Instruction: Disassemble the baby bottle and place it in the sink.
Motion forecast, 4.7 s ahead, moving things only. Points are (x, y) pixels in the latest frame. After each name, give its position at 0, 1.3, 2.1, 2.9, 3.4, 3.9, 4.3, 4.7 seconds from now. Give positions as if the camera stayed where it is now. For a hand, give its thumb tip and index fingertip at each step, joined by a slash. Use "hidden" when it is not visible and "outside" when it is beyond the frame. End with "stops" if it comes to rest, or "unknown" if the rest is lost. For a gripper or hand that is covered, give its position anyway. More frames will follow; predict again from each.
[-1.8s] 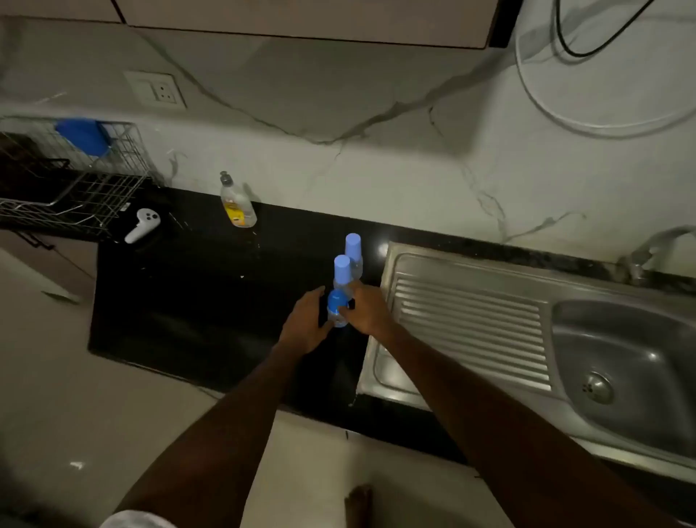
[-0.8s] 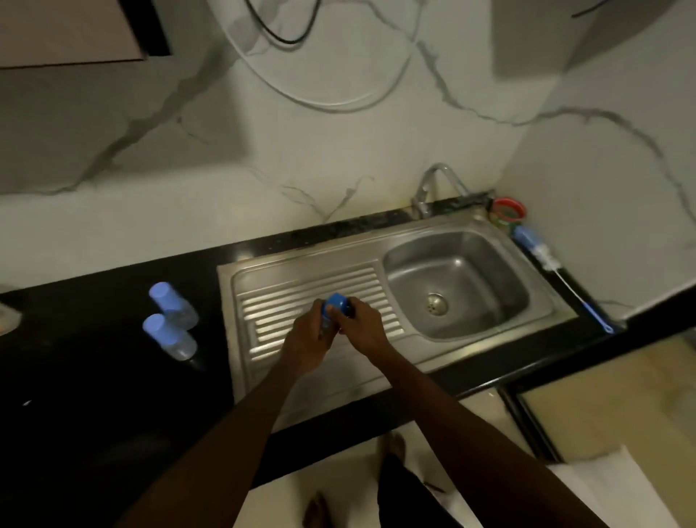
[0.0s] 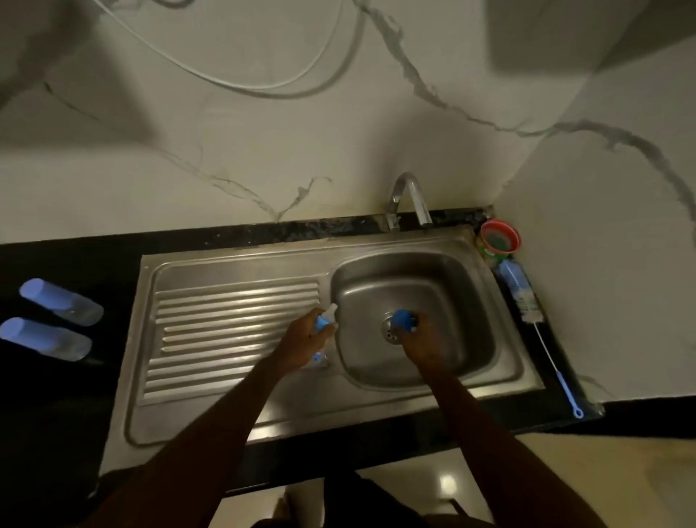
clear baby bottle with printed design: (318, 351) (387, 333) (429, 316) (434, 314) (424, 305) (436, 308) (437, 317) (436, 314)
dark blue bottle cap: (403, 320) (406, 336) (412, 343) stops
bright blue screw ring: (323, 322) (385, 317) (421, 318) (429, 319) (417, 306) (404, 303) (414, 303) (415, 299)
clear bottle nipple: (331, 311) (383, 309) hidden (418, 317) (406, 305) (408, 307) (409, 308) (415, 301)
left hand: (333, 325)/(332, 315) (395, 319)/(379, 308) (423, 315)/(413, 307) (427, 328)/(431, 308) (419, 310)/(413, 303) (408, 300)/(401, 303) (422, 313)/(408, 294) (411, 303)/(407, 296)
right hand: (391, 331)/(405, 320) (406, 345)/(403, 325) (417, 329)/(415, 319) (421, 326)/(418, 311) (413, 308)/(414, 292) (420, 301)/(422, 301) (413, 308)/(413, 301) (420, 299)/(418, 295)

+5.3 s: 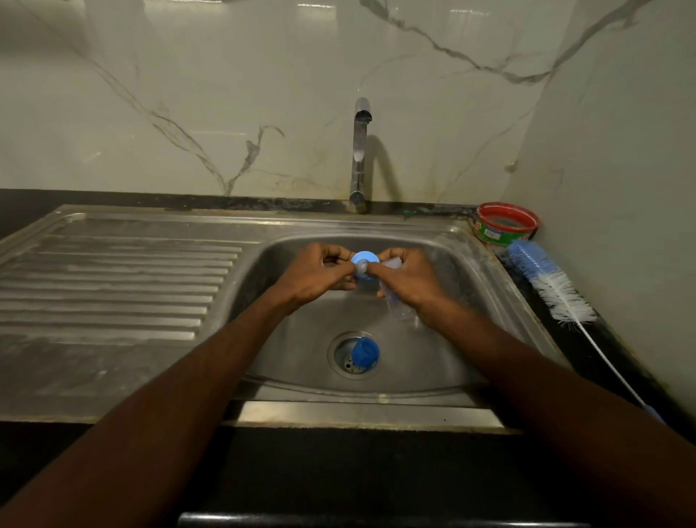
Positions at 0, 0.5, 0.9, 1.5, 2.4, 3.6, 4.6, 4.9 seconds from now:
clear baby bottle with printed design: (399, 294) (396, 290) (401, 295) (393, 296) (397, 282) (409, 292) (406, 344) (399, 350)
bright blue screw ring: (365, 263) (361, 262) (365, 263) (357, 265) (365, 262) (375, 270) (359, 329) (359, 329)
clear bottle nipple: (363, 269) (361, 269) (367, 268) hidden hidden (340, 276) (328, 321) hidden
left hand: (359, 267)/(357, 263) (358, 269)/(352, 263) (367, 266)/(357, 264) (361, 270)/(353, 264) (367, 264)/(360, 257) (345, 257)/(348, 275) (325, 330)/(330, 323) (328, 327)/(327, 320)
right hand: (361, 262)/(373, 264) (358, 262)/(371, 262) (365, 264)/(372, 262) (359, 263)/(366, 263) (362, 261)/(375, 259) (378, 271)/(378, 268) (374, 337)/(385, 320) (377, 329)/(391, 325)

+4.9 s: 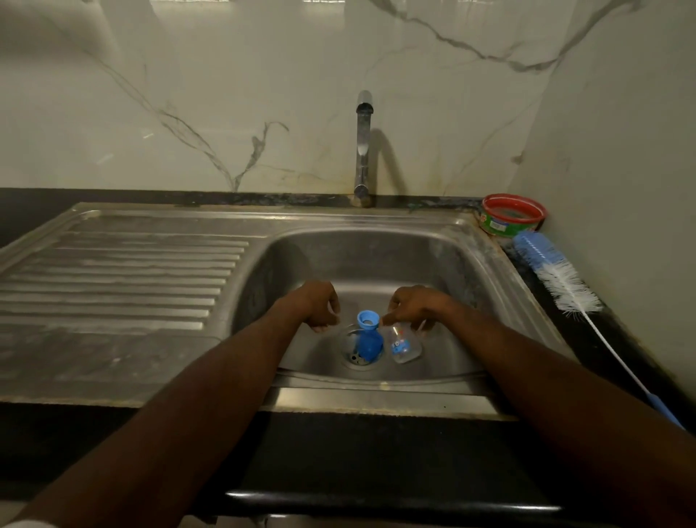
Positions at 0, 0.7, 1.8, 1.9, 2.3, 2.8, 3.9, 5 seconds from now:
plain clear baby bottle: hidden outside outside outside outside (158, 242) (346, 285) (320, 279)
light blue bottle cap: hidden outside outside outside outside (228, 142) (337, 354) (337, 354)
light blue screw ring: hidden hidden hidden hidden hidden (223, 209) hidden (324, 272)
left hand: (333, 319)/(333, 313) (299, 269)/(295, 255) outside outside outside (246, 208)/(228, 191) (354, 251)/(343, 261) (325, 253)/(328, 287)
right hand: (381, 321)/(396, 317) (330, 275)/(335, 249) outside outside outside (249, 150)/(268, 167) (344, 298)/(352, 299) (337, 290)/(354, 260)

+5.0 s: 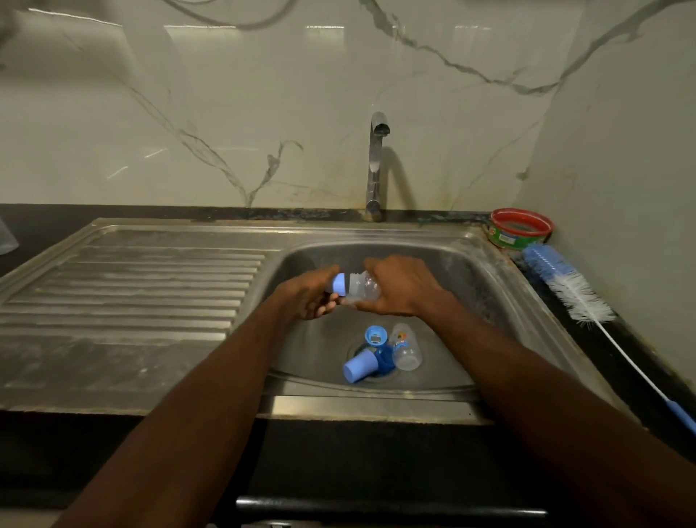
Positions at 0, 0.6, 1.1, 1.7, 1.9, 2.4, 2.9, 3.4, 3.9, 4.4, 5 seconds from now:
plain clear baby bottle: (367, 287) (352, 320) stops
light blue screw ring: (340, 284) (350, 283) (364, 272) (370, 276) (366, 274) (362, 277) (376, 289) (376, 275) (374, 331) stops
clear bottle nipple: hidden (349, 280) (365, 272) hidden hidden hidden hidden (361, 279) (364, 276) (384, 316) hidden
left hand: (341, 266)/(344, 299) (359, 300)/(355, 283) (358, 277)/(362, 269) (370, 278)/(369, 268) (374, 281)/(366, 271) (371, 278)/(363, 281) (373, 302)/(374, 299) (366, 272)/(369, 272) (362, 279)/(354, 263) (350, 310)/(346, 297) (228, 259)/(224, 243)
right hand: (353, 302)/(369, 272) (370, 275)/(373, 291) (368, 270)/(368, 276) (367, 275)/(373, 280) (368, 280)/(370, 280) (371, 289)/(360, 283) (373, 282)/(378, 295) (371, 280)/(368, 269) (374, 291)/(372, 280) (390, 302)/(390, 295) (243, 266)/(242, 233)

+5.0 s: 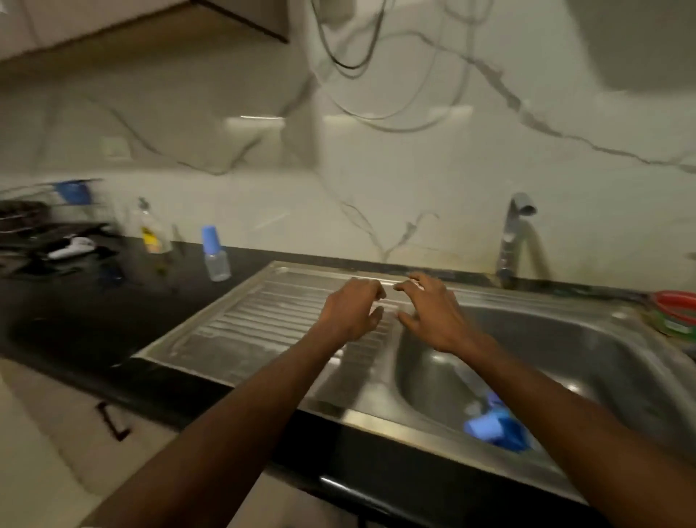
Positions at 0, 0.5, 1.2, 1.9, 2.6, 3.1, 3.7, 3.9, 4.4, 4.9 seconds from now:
plain clear baby bottle: (217, 266) (217, 266) (233, 266) (412, 319) (497, 360) (502, 364) (513, 351) (519, 375) (541, 389) (566, 404)
light blue bottle cap: (210, 240) (210, 240) (225, 236) (449, 241) (514, 406) stops
light blue screw ring: hidden hidden hidden (409, 286) (488, 336) (483, 357) (473, 334) (483, 340) (502, 332) (507, 332)
clear bottle nipple: hidden hidden hidden (406, 273) (481, 330) hidden hidden hidden (497, 333) (504, 336)
left hand: (384, 307)/(382, 294) (207, 262)/(201, 260) (232, 242)/(237, 252) (424, 284)/(410, 284) (502, 339)/(493, 339) (497, 326)/(482, 368) (473, 316)/(472, 346) (490, 348)/(481, 338) (495, 342)/(490, 316) (497, 335)/(492, 322)
right hand: (395, 315)/(397, 287) (228, 265)/(237, 249) (231, 242)/(239, 239) (438, 248)/(452, 255) (486, 381)/(486, 352) (503, 380)/(503, 351) (494, 357)/(512, 344) (514, 384)/(530, 370) (492, 330)/(494, 331) (495, 331)/(501, 328)

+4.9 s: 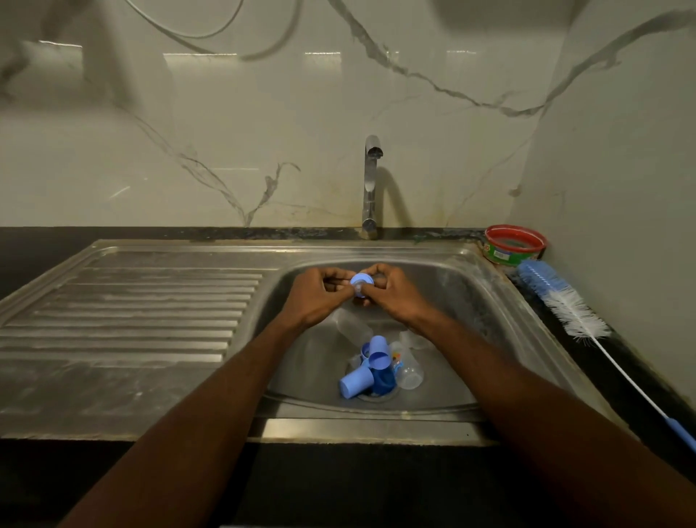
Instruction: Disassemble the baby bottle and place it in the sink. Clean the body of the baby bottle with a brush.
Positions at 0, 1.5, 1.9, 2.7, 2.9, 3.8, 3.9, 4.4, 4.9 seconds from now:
plain clear baby bottle: (351, 327) (351, 327) (351, 327) (351, 327) (351, 327) (351, 327) (351, 327) (351, 327) (375, 312)
light blue screw ring: (362, 284) (363, 290) (361, 285) (399, 320) (401, 341) stops
clear bottle nipple: (360, 288) (353, 296) (349, 292) (377, 307) (382, 303) (383, 323) stops
left hand: (355, 288)/(351, 275) (350, 286)/(355, 283) (348, 279)/(353, 276) (363, 322)/(363, 315) (364, 324)/(362, 319) (359, 238)/(361, 217) (353, 252)/(352, 229) (342, 305)/(354, 278) (380, 323)/(370, 302)
right hand: (351, 285)/(360, 280) (362, 290)/(363, 281) (362, 286)/(359, 275) (399, 333)/(395, 323) (390, 327)/(396, 320) (384, 315)/(391, 314) (387, 316)/(391, 315) (429, 295)/(425, 290) (516, 274)/(526, 271)

